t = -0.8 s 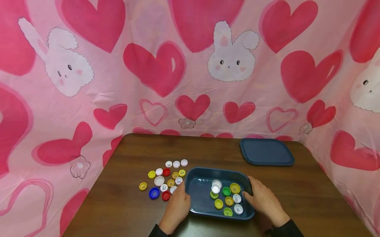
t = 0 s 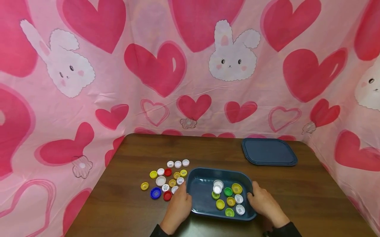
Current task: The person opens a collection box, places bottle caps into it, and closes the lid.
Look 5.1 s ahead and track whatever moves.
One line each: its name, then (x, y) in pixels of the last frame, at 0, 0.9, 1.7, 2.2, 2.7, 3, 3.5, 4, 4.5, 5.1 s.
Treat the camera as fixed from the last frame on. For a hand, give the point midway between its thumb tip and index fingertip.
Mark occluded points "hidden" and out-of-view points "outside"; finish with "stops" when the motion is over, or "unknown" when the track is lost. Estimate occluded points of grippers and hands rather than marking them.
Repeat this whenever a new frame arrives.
dark blue plastic box: (221, 194) (226, 192) stops
white bottle cap: (186, 163) (186, 163) (186, 163) (186, 163) (186, 163) (186, 163) (188, 162) (189, 162) (191, 161) (206, 164)
left hand: (186, 189) (192, 188) (197, 187) (192, 178) (186, 163) (187, 163) (189, 166) (188, 166) (189, 162) (205, 166)
right hand: (248, 193) (253, 190) stops

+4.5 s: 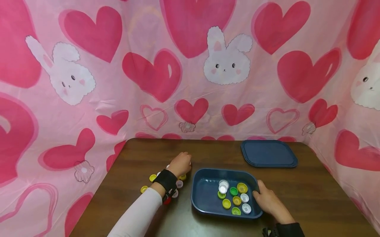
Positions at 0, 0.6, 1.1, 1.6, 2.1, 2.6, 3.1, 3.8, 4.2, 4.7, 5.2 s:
white bottle cap: (190, 164) (204, 166) (211, 183) hidden hidden hidden (213, 204) stops
left hand: (188, 165) (202, 169) (210, 188) (212, 204) (215, 207) (216, 207) (211, 186) (188, 172) (182, 172) (179, 171) (179, 173)

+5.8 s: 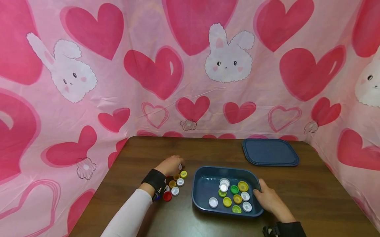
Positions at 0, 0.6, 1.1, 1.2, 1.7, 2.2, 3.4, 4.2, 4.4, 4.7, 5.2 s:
white bottle cap: (180, 167) (186, 164) (203, 169) (206, 171) (213, 183) (210, 190) (207, 189) stops
left hand: (180, 171) (186, 168) (203, 172) (205, 175) (213, 187) (211, 192) (176, 162) (174, 165) (174, 167) stops

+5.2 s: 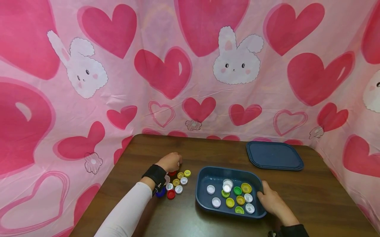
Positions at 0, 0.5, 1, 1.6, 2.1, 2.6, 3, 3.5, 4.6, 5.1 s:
white bottle cap: (179, 164) (180, 162) (195, 161) (212, 175) (214, 180) (215, 186) (217, 190) stops
left hand: (177, 168) (179, 165) (194, 167) (211, 182) (216, 193) (216, 195) (216, 195) (209, 175) (175, 173) (173, 176)

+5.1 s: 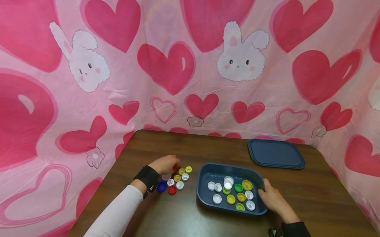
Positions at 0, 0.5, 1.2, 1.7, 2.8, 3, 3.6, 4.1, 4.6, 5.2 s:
red bottle cap: (176, 167) (180, 163) (208, 170) (217, 176) hidden hidden (208, 177) stops
left hand: (174, 172) (179, 169) (207, 174) (215, 182) (215, 185) (214, 182) (204, 168) (188, 165) (189, 171) (190, 172)

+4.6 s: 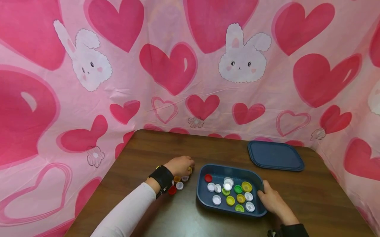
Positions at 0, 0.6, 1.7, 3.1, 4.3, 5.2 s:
yellow bottle cap: (189, 170) hidden (208, 169) (210, 192) stops
left hand: (190, 172) (190, 173) (208, 173) (211, 196) (186, 170) (183, 174)

